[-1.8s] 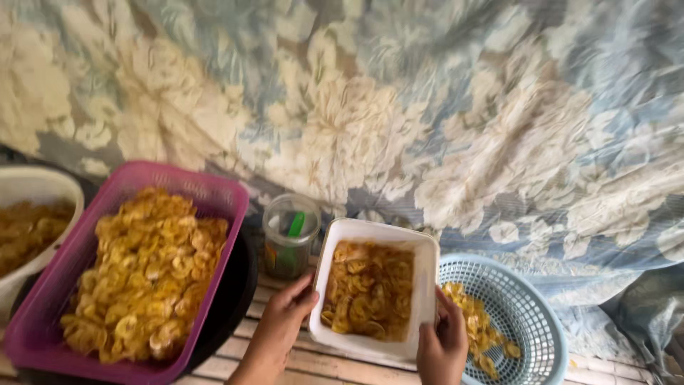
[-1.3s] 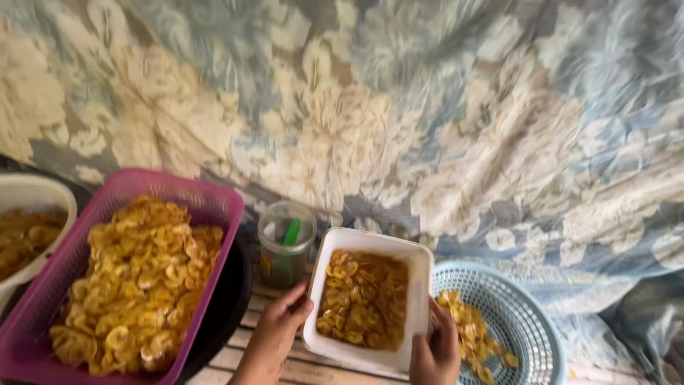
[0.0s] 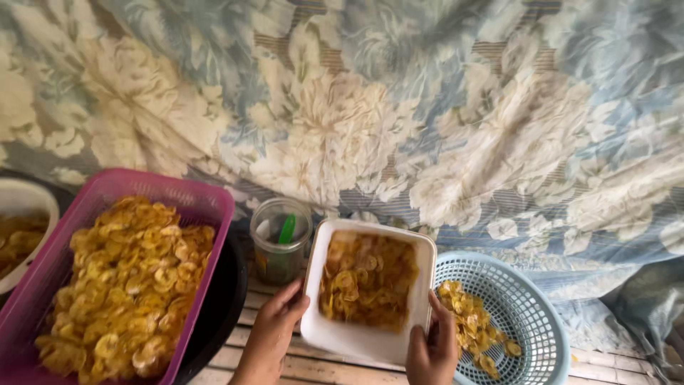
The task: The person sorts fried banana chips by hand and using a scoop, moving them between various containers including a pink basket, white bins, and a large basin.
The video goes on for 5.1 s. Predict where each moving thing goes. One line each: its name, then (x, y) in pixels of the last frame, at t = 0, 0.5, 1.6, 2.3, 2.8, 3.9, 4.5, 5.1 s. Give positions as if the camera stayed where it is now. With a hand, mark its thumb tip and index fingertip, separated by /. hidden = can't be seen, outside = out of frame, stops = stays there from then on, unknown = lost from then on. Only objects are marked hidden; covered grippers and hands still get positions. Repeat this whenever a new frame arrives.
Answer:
white square plastic tub of banana chips: (369, 291) (371, 292) (357, 275) (368, 279) (373, 288) (360, 285) (366, 279) (358, 272)
left hand: (308, 293)/(306, 280) (311, 291)/(311, 272) (306, 272)/(314, 264) (308, 283)/(309, 268) (314, 292)/(310, 272) (310, 286)/(313, 281) (309, 283)/(308, 262) (302, 277)/(302, 262)
right hand: (420, 327)/(431, 292) (418, 328)/(433, 295) (406, 306)/(411, 278) (415, 317)/(428, 284) (422, 320)/(434, 286) (413, 317)/(417, 286) (419, 309)/(431, 273) (408, 310)/(414, 277)

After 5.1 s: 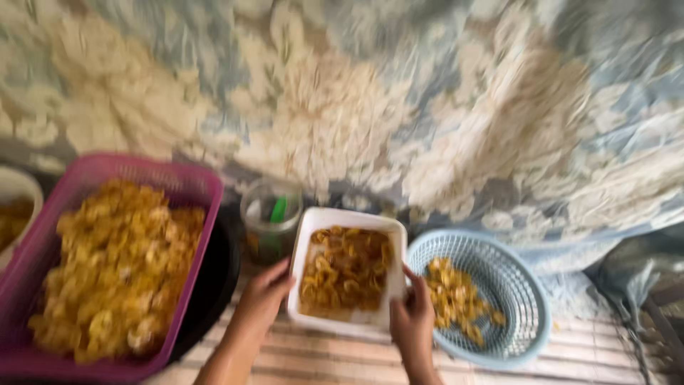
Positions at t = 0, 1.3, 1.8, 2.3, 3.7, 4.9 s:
white square plastic tub of banana chips: (347, 271) (345, 289) (347, 281) (346, 280) (354, 285) (365, 299)
left hand: (292, 280)/(292, 265) (297, 294)/(303, 288) (294, 287)/(296, 278) (293, 288)/(294, 277) (296, 298)/(297, 281) (304, 320)/(302, 295)
right hand: (398, 305)/(403, 272) (399, 314)/(400, 284) (397, 309)/(401, 280) (398, 310)/(401, 279) (406, 316)/(413, 282) (404, 307)/(410, 277)

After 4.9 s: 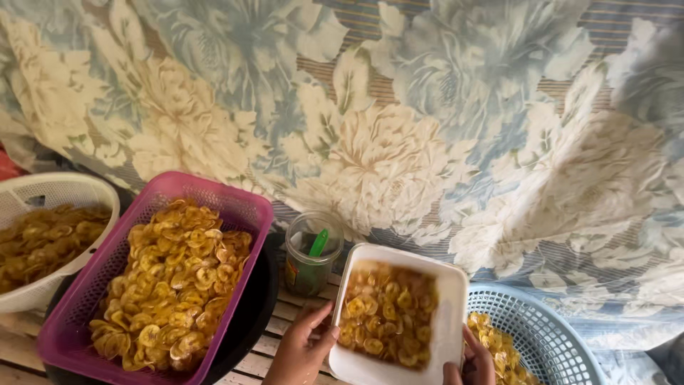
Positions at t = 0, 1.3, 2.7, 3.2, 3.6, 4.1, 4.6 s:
white square plastic tub of banana chips: (399, 318) (400, 300) (384, 305) (383, 311) (393, 299) (396, 300) (399, 295)
left hand: (337, 329)/(336, 303) (336, 302)/(333, 282) (334, 302)/(336, 285) (333, 303)/(339, 298) (332, 302)/(332, 285) (335, 299)/(336, 283) (336, 298)/(333, 280)
right hand: (437, 333)/(447, 303) (445, 343)/(464, 311) (435, 341)/(443, 307) (439, 342)/(442, 307) (440, 343)/(455, 309) (442, 347)/(459, 312) (444, 341)/(467, 312)

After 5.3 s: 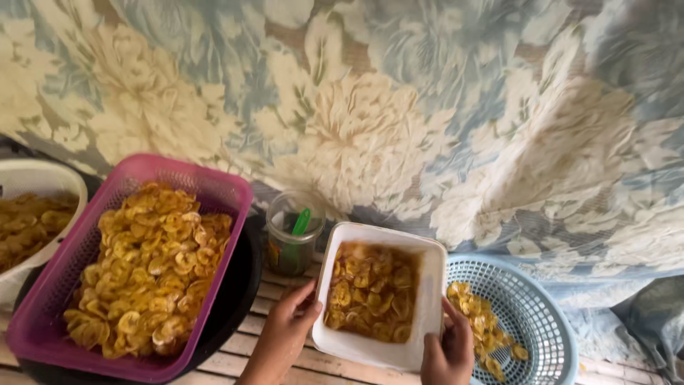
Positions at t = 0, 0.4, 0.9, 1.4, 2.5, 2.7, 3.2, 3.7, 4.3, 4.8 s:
white square plastic tub of banana chips: (382, 295) (371, 295) (367, 300) (367, 303) (376, 288) (373, 287) (373, 292) (369, 283) (371, 286) (370, 293)
left hand: (321, 302)/(319, 283) (322, 297)/(328, 294) (319, 299)/(323, 297) (317, 296)/(324, 298) (319, 289)/(320, 275) (321, 285)/(319, 274) (321, 279)/(322, 265) (314, 284)/(311, 271) (310, 288)/(314, 281) (314, 296)/(315, 284)
right hand: (430, 333)/(443, 301) (421, 328)/(426, 297) (419, 328)/(423, 299) (421, 332)/(424, 300) (429, 326)/(440, 288) (423, 319)/(432, 286) (423, 326)/(434, 291) (421, 320)/(431, 285) (421, 327)/(433, 292) (419, 331)/(432, 297)

